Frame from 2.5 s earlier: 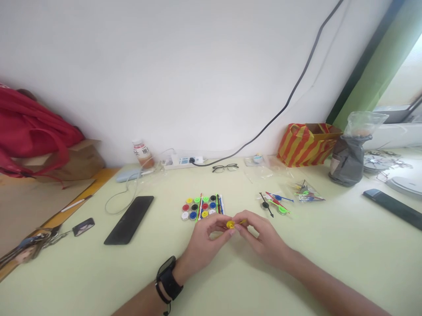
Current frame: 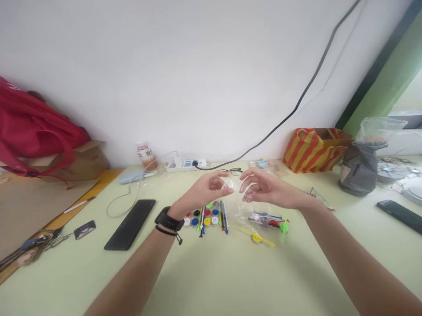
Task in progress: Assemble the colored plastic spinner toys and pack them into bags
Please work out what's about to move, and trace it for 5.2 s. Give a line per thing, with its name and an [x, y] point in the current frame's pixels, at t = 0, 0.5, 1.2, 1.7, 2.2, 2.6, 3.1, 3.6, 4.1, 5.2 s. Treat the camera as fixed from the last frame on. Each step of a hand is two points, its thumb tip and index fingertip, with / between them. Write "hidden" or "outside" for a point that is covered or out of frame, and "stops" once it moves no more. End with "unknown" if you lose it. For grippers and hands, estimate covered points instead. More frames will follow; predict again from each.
small clear plastic bag: [240, 204] [235, 199] [236, 197] [231, 177] [228, 169] [225, 167] [236, 177] [241, 193] [252, 196] [238, 189]
left hand: [234, 191]/[231, 178] [231, 195]/[233, 188] [228, 180]/[224, 184] [221, 167]/[217, 171] [213, 161]/[210, 167] [220, 170]/[219, 162] [222, 173]/[233, 166] [219, 170]/[251, 182] [218, 172]/[257, 185] [232, 205]/[241, 173]
right hand: [250, 199]/[243, 183] [250, 193]/[245, 189] [251, 183]/[245, 174] [244, 178]/[243, 170] [245, 173]/[242, 169] [253, 166]/[248, 167] [250, 178]/[241, 176] [272, 188]/[234, 192] [278, 197]/[225, 196] [250, 179]/[237, 189]

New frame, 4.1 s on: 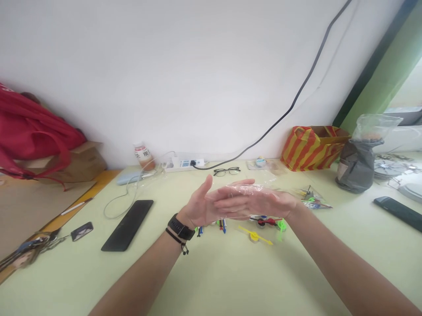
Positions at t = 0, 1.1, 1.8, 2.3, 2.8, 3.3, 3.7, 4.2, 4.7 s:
blue spinner toy: [262, 214] [262, 214] [264, 211] [259, 170] [244, 189] [213, 209] [211, 210] stops
white spinner toy: [251, 217] [251, 217] [251, 217] [251, 217] [251, 217] [251, 216] [247, 189] [261, 164] [241, 189]
small clear plastic bag: [247, 195] [235, 188] [211, 191] [213, 199] [219, 205] [215, 201] [215, 202] [215, 202] [217, 205]
left hand: [214, 171]/[253, 184] [229, 204]/[238, 172] [222, 197]/[223, 181] [226, 206]/[228, 190] [235, 215]/[240, 204] [226, 208]/[234, 195] [224, 203]/[233, 193] [225, 204]/[235, 196] [229, 206]/[239, 198]
right hand: [272, 195]/[221, 195] [246, 178]/[233, 188] [272, 217]/[273, 215] [266, 173]/[261, 175] [252, 181]/[248, 182] [251, 211]/[249, 211] [249, 195]/[247, 194] [272, 161]/[272, 162] [249, 185]/[246, 186]

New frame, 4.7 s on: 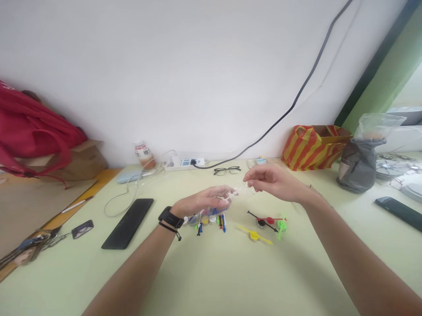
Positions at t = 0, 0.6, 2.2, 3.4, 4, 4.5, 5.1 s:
blue spinner toy: [213, 211] [211, 210] [215, 210] [230, 200] hidden hidden hidden
white spinner toy: [241, 188] [218, 204] [222, 203] [229, 203] [240, 199] [239, 199] [238, 195]
black spinner toy: [261, 222] [262, 223] [241, 189] [229, 191] [244, 196] [245, 194] [243, 188]
red spinner toy: [270, 220] [270, 220] [270, 220] [268, 204] [271, 161] [255, 172] [247, 177]
small clear plastic bag: [217, 204] [214, 203] [221, 202] [227, 196] [235, 197] [236, 198] [234, 194]
left hand: [229, 205]/[239, 197] [226, 198]/[235, 193] [227, 182]/[241, 198] [238, 200]/[234, 189] [243, 205]/[242, 193] [243, 205]/[243, 196] [242, 200]/[242, 193]
right hand: [249, 184]/[246, 185] [259, 223]/[256, 218] [254, 183]/[249, 184] [279, 215]/[280, 209] [279, 159]/[276, 159] [264, 164]/[259, 166] [251, 174]/[250, 177]

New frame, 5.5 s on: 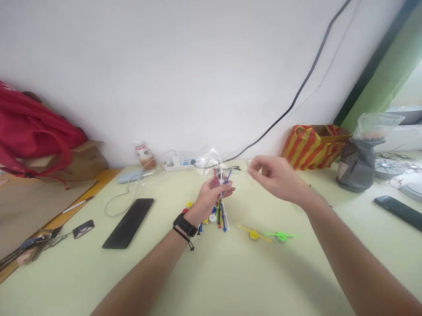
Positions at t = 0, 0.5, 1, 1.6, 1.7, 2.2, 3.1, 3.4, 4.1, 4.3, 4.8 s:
yellow spinner toy: [254, 234] [253, 229] [251, 171] [238, 185] [234, 185] [236, 189] [239, 196] [240, 198] [241, 195] [239, 191] [233, 181]
white spinner toy: [238, 195] [238, 195] [238, 196] [236, 195] [234, 190] [237, 196] [243, 201] [244, 203] [245, 200] stops
black spinner toy: [238, 188] [232, 187] [240, 194] [237, 191] [235, 187] hidden hidden [243, 198] [244, 195] [244, 194] [243, 191]
red spinner toy: [216, 181] [225, 188] [232, 196] [230, 191] [227, 187] [228, 193] [234, 201] [235, 202] [236, 201] [236, 200] [232, 189]
green spinner toy: [282, 237] [282, 237] [282, 237] [282, 237] [282, 237] [276, 241] [278, 227] [273, 196] [239, 185] [241, 191] [239, 186]
small clear plastic bag: [215, 171] [227, 187] [234, 195] [233, 191] [230, 186] [231, 191] [238, 199] [240, 200] [240, 198] [240, 197] [240, 193]
left hand: [234, 186]/[230, 182] [237, 196]/[234, 189] [242, 205]/[241, 199] [241, 198]/[240, 190] [240, 194]/[238, 186] [242, 201]/[237, 190] [250, 207]/[245, 195] [249, 214]/[245, 194] [250, 208]/[247, 198] [250, 206]/[246, 200] [248, 200]/[246, 193]
right hand: [251, 176]/[253, 180] [249, 219]/[240, 226] [261, 162]/[257, 162] [260, 165]/[259, 165] [264, 172]/[264, 175] [274, 230]/[268, 227] [277, 214]/[268, 214] [280, 188]/[280, 188] [252, 172]/[252, 174] [250, 171]/[255, 181] [256, 173]/[255, 166]

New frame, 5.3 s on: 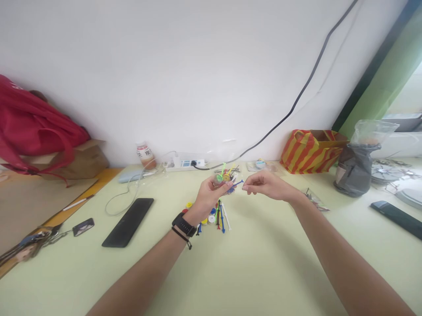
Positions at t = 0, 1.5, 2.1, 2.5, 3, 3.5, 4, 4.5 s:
yellow spinner toy: [227, 173] [234, 194] [235, 191] [234, 191] [232, 192] [230, 191] [228, 189] [230, 185]
blue spinner toy: [231, 188] hidden [231, 202] [236, 200] [233, 201] [228, 204] [226, 198] [229, 197]
green spinner toy: [220, 177] [226, 195] [225, 194] [228, 193] [225, 193] [221, 193] [219, 190] [221, 187]
small clear plastic bag: [228, 171] [233, 188] [232, 189] [233, 189] [231, 189] [228, 189] [227, 187] [229, 185]
left hand: [234, 184]/[232, 181] [232, 176]/[234, 177] [218, 174]/[223, 175] [224, 177]/[223, 173] [223, 177]/[221, 176] stops
right hand: [244, 190]/[246, 196] [242, 179]/[241, 178] [248, 175]/[242, 178] [241, 176]/[238, 169] stops

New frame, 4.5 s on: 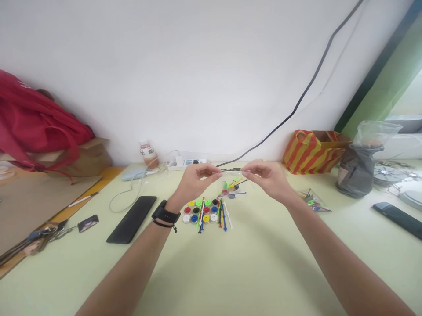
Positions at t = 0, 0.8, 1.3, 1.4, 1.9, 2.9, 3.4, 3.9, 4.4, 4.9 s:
yellow spinner toy: [233, 183] [231, 182] [229, 182] [229, 184] [234, 194] hidden hidden hidden [330, 220] [330, 220]
blue spinner toy: [232, 195] [232, 191] [229, 192] [230, 194] [232, 206] hidden hidden hidden [338, 231] [338, 231]
black spinner toy: [236, 187] [236, 183] [234, 184] [234, 185] [238, 196] hidden hidden hidden hidden hidden
green spinner toy: [225, 185] [225, 182] [222, 183] [222, 185] [226, 193] [324, 228] [324, 224] [324, 221] [324, 217] [324, 217]
small clear plastic bag: [231, 183] [232, 182] [229, 183] [230, 185] [233, 196] [327, 230] [326, 226] [324, 223] [331, 225] [331, 225]
left hand: [224, 175]/[222, 173] [224, 173]/[223, 176] [223, 177]/[221, 175] [225, 177]/[226, 172] [230, 183]/[229, 188] unknown
right hand: [244, 173]/[242, 171] [244, 170]/[243, 172] [247, 174]/[244, 175] [245, 176]/[243, 173] [236, 184]/[241, 191] [328, 246]/[323, 245] unknown

